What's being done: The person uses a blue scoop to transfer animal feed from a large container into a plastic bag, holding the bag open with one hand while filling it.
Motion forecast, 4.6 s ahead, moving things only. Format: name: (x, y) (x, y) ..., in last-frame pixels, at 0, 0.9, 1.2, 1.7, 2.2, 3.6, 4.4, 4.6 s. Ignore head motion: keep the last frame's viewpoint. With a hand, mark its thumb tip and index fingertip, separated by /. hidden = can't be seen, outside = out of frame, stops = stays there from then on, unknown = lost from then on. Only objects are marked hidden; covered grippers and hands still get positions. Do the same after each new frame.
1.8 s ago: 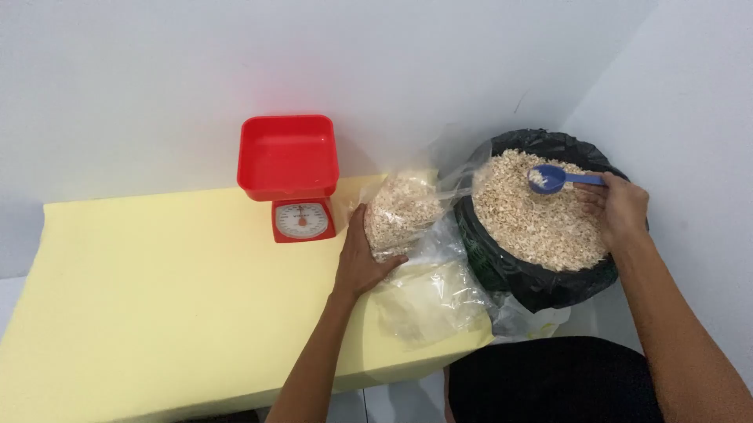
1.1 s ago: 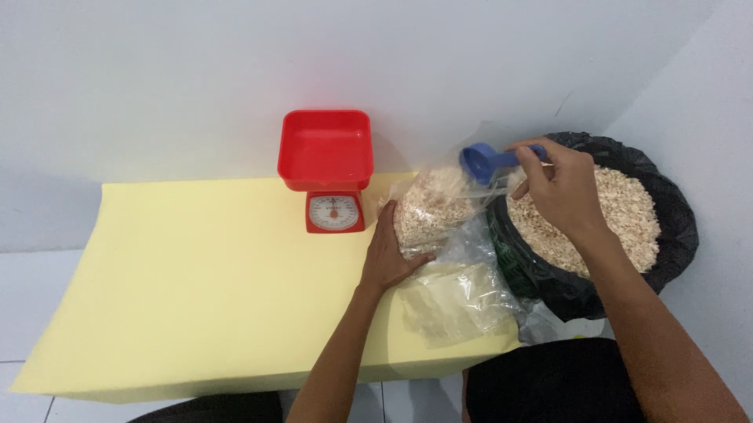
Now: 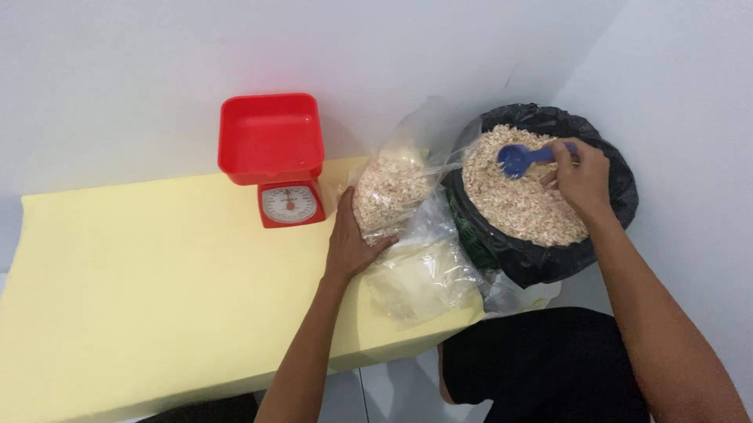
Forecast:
blue plastic scoop: (531, 157) (546, 138) (512, 107) (439, 160) (421, 162) (531, 152) (544, 136) (522, 106)
right hand: (553, 143)/(544, 150) (594, 135)/(574, 136) (560, 101)/(540, 99) (456, 137)/(444, 143) (426, 149)/(433, 164) (541, 143)/(533, 148) (587, 132)/(568, 130) (575, 96)/(551, 94)

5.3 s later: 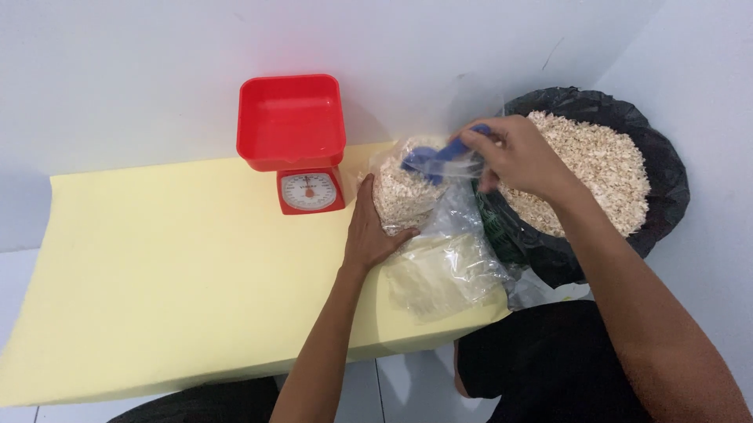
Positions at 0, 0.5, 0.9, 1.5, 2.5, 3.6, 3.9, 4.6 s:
blue plastic scoop: (442, 156) (471, 137) (515, 105) (552, 168) (584, 151) (458, 134) (445, 137) (435, 146)
left hand: (420, 234)/(372, 176) (419, 233)/(372, 176) (415, 232)/(372, 175) (417, 232)/(370, 174) (419, 231)/(372, 175) (417, 233)/(369, 177) (418, 230)/(370, 175) (427, 217)/(366, 159)
right hand: (465, 132)/(452, 144) (495, 123)/(481, 121) (562, 94)/(541, 92) (588, 150)/(571, 156) (635, 143)/(612, 148) (484, 109)/(470, 121) (468, 118)/(455, 129) (460, 122)/(445, 127)

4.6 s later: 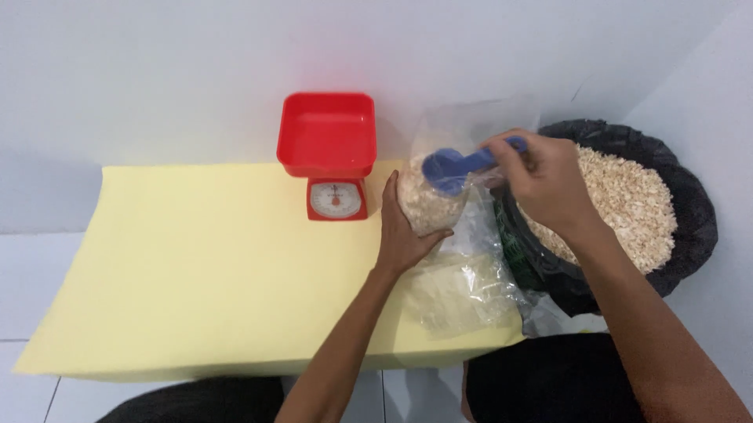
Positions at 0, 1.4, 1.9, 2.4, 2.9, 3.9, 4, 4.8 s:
blue plastic scoop: (468, 165) (504, 158) (583, 180) (615, 178) (599, 186) (507, 147) (513, 143) (631, 135)
right hand: (495, 144)/(479, 148) (533, 160)/(513, 152) (632, 158)/(616, 163) (633, 175)/(622, 177) (643, 178)/(625, 180) (530, 131)/(515, 134) (548, 126)/(524, 126) (689, 128)/(667, 129)

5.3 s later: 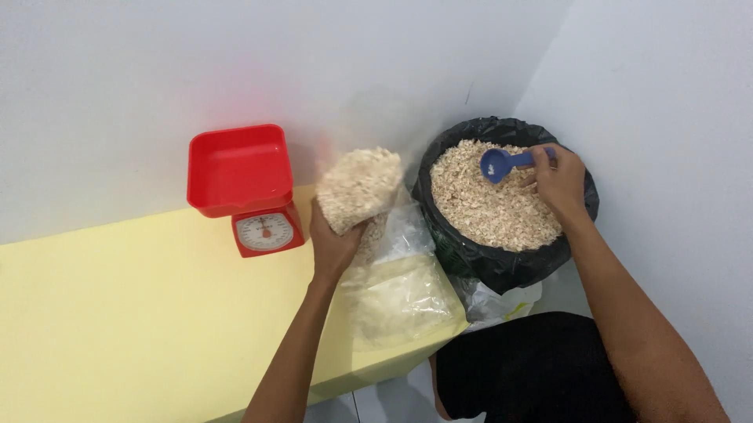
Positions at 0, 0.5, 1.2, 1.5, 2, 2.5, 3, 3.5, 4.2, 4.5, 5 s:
blue plastic scoop: (513, 161) (507, 178) (509, 188) stops
clear plastic bag of feed: (359, 188) (373, 187) (382, 187) (357, 218) (336, 228) (322, 231) (318, 237) (318, 229) (326, 223) (326, 223) (311, 230)
left hand: (371, 219)/(334, 185) (381, 216)/(338, 186) (380, 248)/(322, 180) (366, 276)/(328, 213) (352, 285)/(301, 226) (337, 289)/(281, 232) (340, 293)/(287, 228) (336, 282)/(283, 219) (347, 268)/(298, 206) (345, 261)/(299, 206) (325, 271)/(283, 214)
right hand: (534, 149)/(525, 157) (511, 169)/(521, 167) (379, 237)/(389, 181) (367, 266)/(370, 179) (363, 278)/(360, 204) (358, 283)/(353, 212) (346, 291)/(345, 224) (337, 289)/(345, 218) (335, 267)/(345, 204) (331, 263)/(346, 195) (323, 280)/(329, 202)

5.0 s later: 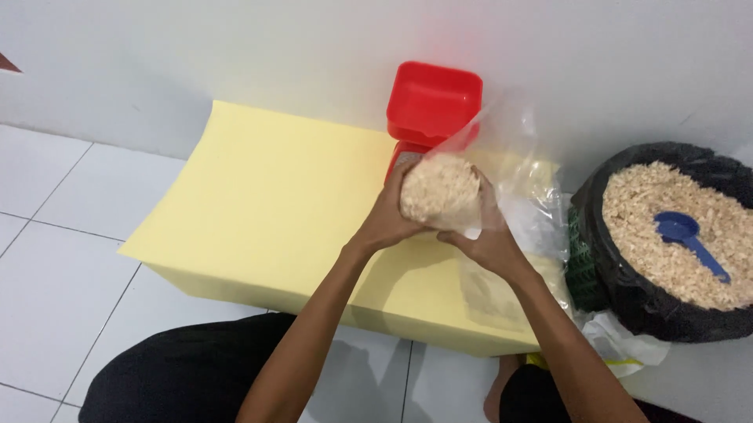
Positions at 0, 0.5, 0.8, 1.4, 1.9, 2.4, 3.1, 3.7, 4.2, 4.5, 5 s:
blue plastic scoop: (689, 240) (689, 240) (689, 240) (689, 240) (689, 240) (689, 240) (689, 240) (689, 240) (689, 240) (689, 240) outside
clear plastic bag of feed: (444, 187) (450, 183) (450, 184) (460, 189) (488, 175) (511, 204) (530, 185) (525, 194) (514, 189) stops
left hand: (440, 230)/(423, 161) (458, 225)/(434, 146) (443, 235)/(425, 170) (453, 229)/(430, 160) (481, 220)/(461, 152) (497, 223)/(491, 155) (514, 250)/(465, 173) (502, 244)/(482, 170) stops
right hand: (435, 237)/(472, 167) (442, 226)/(487, 154) (448, 232)/(477, 177) (460, 230)/(494, 167) (484, 210)/(545, 141) (545, 159)/(544, 162) (598, 71)/(586, 54) (576, 109)/(583, 82) (722, 117)/(724, 67) (733, 243)/(751, 243) outside

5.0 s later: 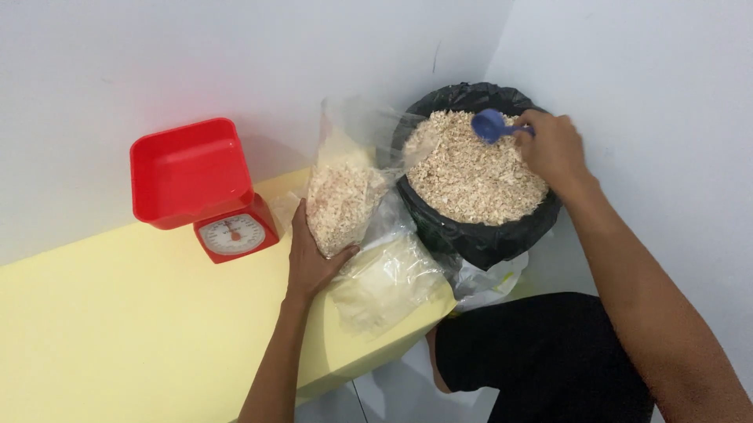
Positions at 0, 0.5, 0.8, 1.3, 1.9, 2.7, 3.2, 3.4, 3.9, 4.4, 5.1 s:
blue plastic scoop: (504, 129) (488, 160) (487, 161) (490, 150) (430, 130) (457, 182) (480, 163) (481, 160) (491, 139) (401, 148) (368, 165)
right hand: (521, 139)/(517, 129) (507, 163)/(497, 160) (506, 167)/(494, 159) (515, 154)/(503, 146) (475, 138)/(457, 118) (488, 178)/(477, 171) (494, 164)/(483, 160) (502, 159)/(494, 154) (523, 140)/(514, 133) (456, 147)/(442, 131) (411, 145)/(413, 147)

